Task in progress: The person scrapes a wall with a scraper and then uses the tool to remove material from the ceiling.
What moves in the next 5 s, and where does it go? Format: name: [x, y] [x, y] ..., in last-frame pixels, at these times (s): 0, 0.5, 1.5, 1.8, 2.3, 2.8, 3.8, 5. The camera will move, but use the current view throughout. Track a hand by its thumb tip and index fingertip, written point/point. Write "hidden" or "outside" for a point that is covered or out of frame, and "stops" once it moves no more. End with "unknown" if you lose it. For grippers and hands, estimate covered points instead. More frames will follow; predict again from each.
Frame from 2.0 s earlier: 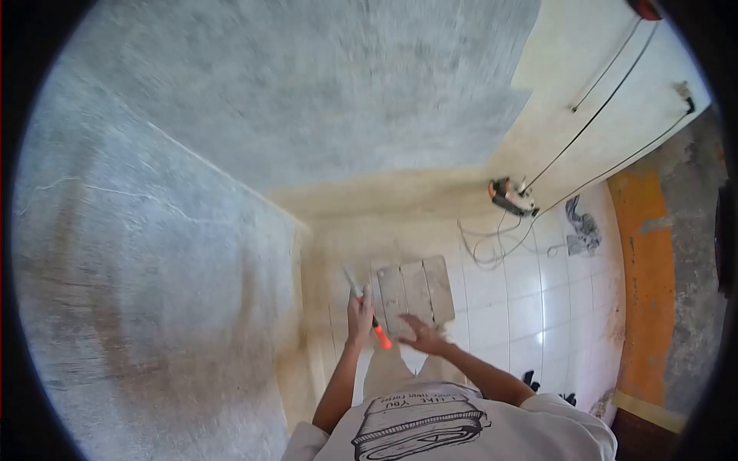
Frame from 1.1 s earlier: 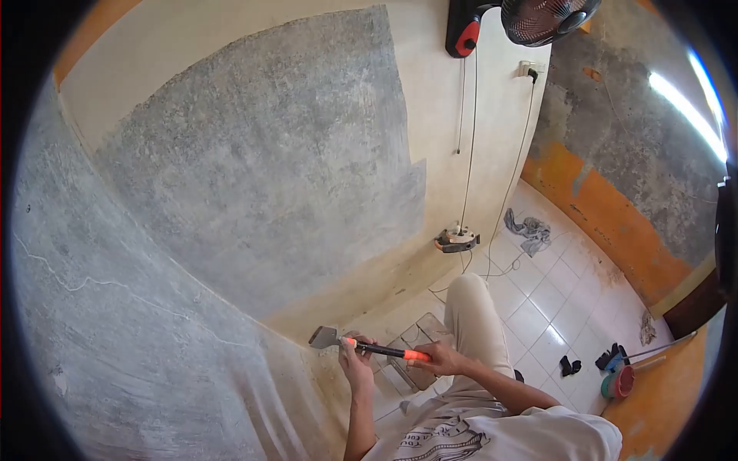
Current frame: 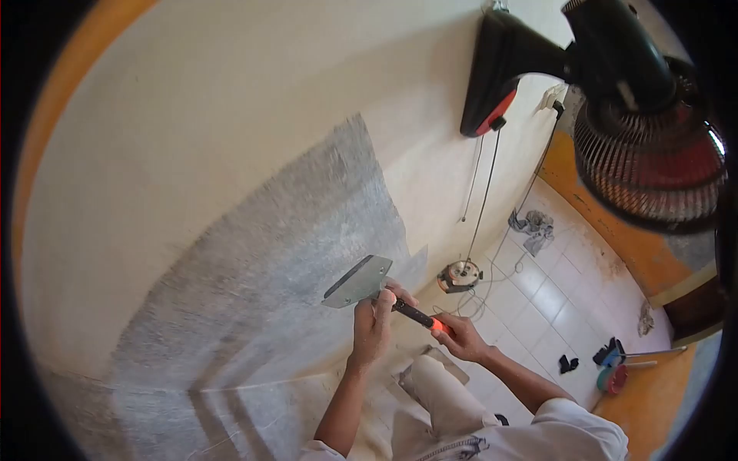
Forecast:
wide-blade scraper with orange and black handle: [382, 293] [385, 284] [404, 165] [399, 159] [395, 146] [403, 169] [402, 165] [409, 156]
left hand: [386, 290]/[399, 294] [366, 257]/[398, 275] [384, 125]/[418, 162] [380, 126]/[416, 160] [379, 113]/[413, 146] [405, 151]/[426, 172] [398, 147]/[424, 170] [405, 129]/[430, 158]
right hand: [432, 332]/[430, 323] [433, 360]/[437, 363] [441, 248]/[453, 275] [446, 238]/[459, 264] [446, 225]/[460, 254] [459, 247]/[466, 270] [459, 248]/[477, 276] [462, 242]/[478, 272]

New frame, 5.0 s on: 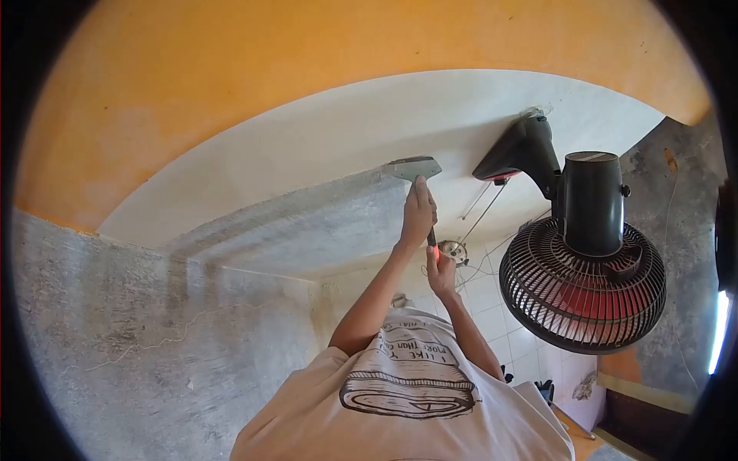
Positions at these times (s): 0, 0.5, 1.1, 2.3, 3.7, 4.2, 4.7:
wide-blade scraper with orange and black handle: [421, 187] [423, 187] [422, 185] [404, 189] [389, 190] [383, 192] [389, 196]
left hand: [420, 178]/[427, 199] [421, 181]/[429, 202] [420, 178]/[427, 200] [399, 180]/[412, 203] [385, 188]/[396, 205] stops
right hand: [429, 247]/[433, 266] [430, 250]/[432, 270] [430, 247]/[431, 267] [421, 250]/[428, 266] [407, 250]/[413, 264] stops

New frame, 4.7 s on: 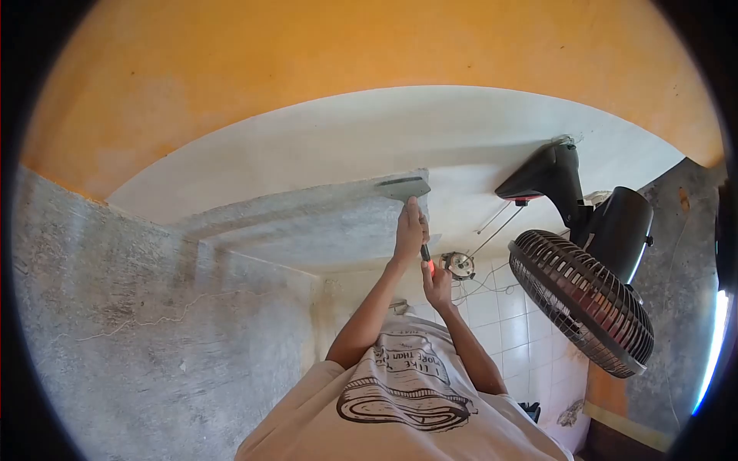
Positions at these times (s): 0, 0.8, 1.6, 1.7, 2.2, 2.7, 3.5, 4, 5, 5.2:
wide-blade scraper with orange and black handle: [412, 203] [420, 203] [426, 199] [426, 201] [431, 199] [433, 200] [440, 201] [444, 196] [449, 195] [447, 201]
left hand: [411, 198]/[418, 217] [420, 195]/[425, 218] [425, 191]/[432, 217] [427, 193]/[433, 218] [433, 189]/[437, 216] [435, 192]/[441, 219] [445, 191]/[444, 218] [450, 187]/[448, 217] stops
right hand: [423, 262]/[427, 276] [426, 264]/[427, 276] [430, 264]/[431, 277] [430, 265]/[430, 277] [432, 263]/[432, 275] [434, 264]/[433, 276] [437, 264]/[436, 275] [441, 263]/[439, 280] [447, 264]/[446, 279] [446, 265]/[446, 276]

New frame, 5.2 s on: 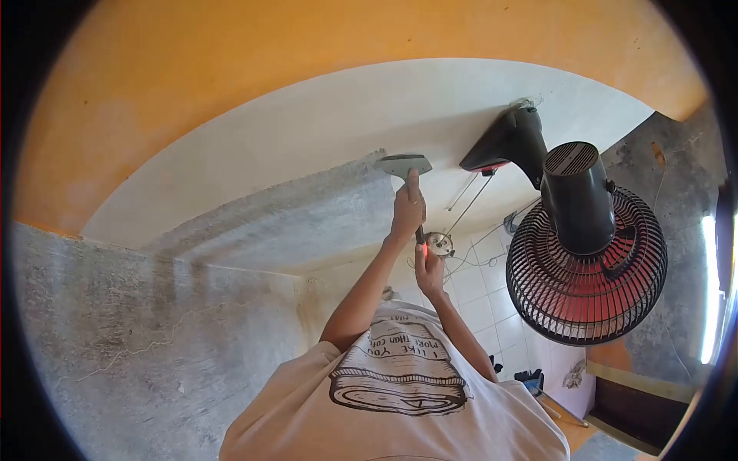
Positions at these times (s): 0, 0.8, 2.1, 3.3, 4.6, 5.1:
left hand: [414, 170]/[418, 198] [409, 165]/[414, 194] [409, 195]/[415, 214] [410, 190]/[413, 209] [412, 190]/[420, 214] [414, 183]/[418, 206]

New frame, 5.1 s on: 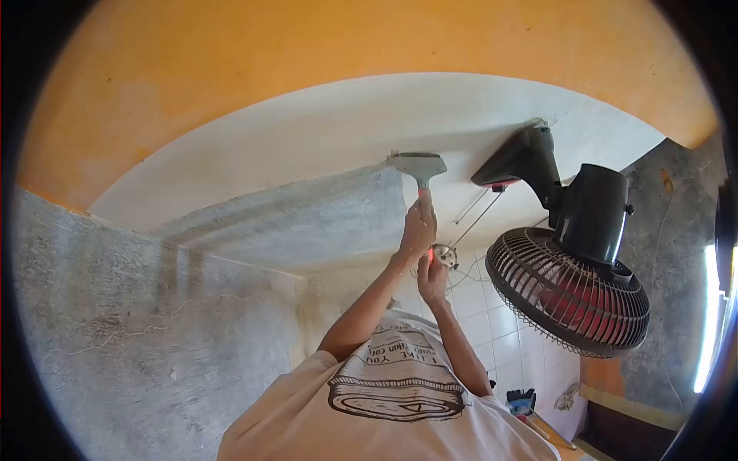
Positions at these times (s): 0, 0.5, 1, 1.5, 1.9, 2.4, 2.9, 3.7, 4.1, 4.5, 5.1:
wide-blade scraper with orange and black handle: [423, 191] [424, 191] [420, 198] [425, 184] [423, 185] [420, 194] [335, 232] [309, 210] [305, 201] [331, 243] [428, 167]
left hand: [426, 193]/[428, 216] [425, 191]/[430, 217] [423, 194]/[425, 220] [424, 181]/[428, 211] [423, 184]/[428, 212] [422, 193]/[425, 220] [327, 223]/[343, 232] [300, 203]/[312, 220] [295, 196]/[304, 213] [319, 238]/[336, 241] [403, 237]/[413, 245]
right hand: [425, 252]/[423, 258] [427, 252]/[424, 259] [422, 254]/[423, 260] [424, 247]/[423, 255] [423, 247]/[422, 257] [422, 251]/[421, 261] [375, 272]/[384, 281] [332, 262]/[336, 286] [324, 247]/[326, 271] [343, 258]/[346, 280] [432, 158]/[408, 171]

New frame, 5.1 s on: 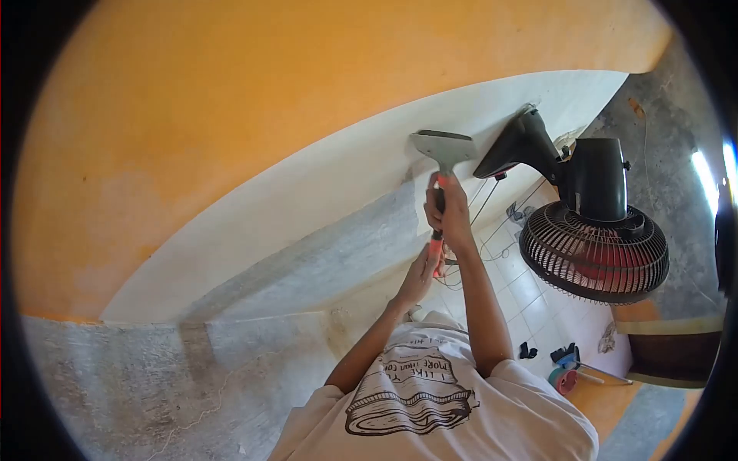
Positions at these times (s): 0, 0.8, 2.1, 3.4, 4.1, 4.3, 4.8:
wide-blade scraper with orange and black handle: [444, 181] [425, 206] [426, 193] stops
left hand: [436, 252]/[445, 256] [423, 255]/[442, 273] [429, 247]/[450, 264] [434, 254]/[449, 256] [431, 251]/[448, 253] [428, 250]/[450, 262] [431, 251]/[453, 265]
right hand: [453, 174]/[431, 191] [428, 202]/[427, 226] [430, 189]/[431, 215] [428, 198]/[431, 222] [429, 193]/[432, 217] stops

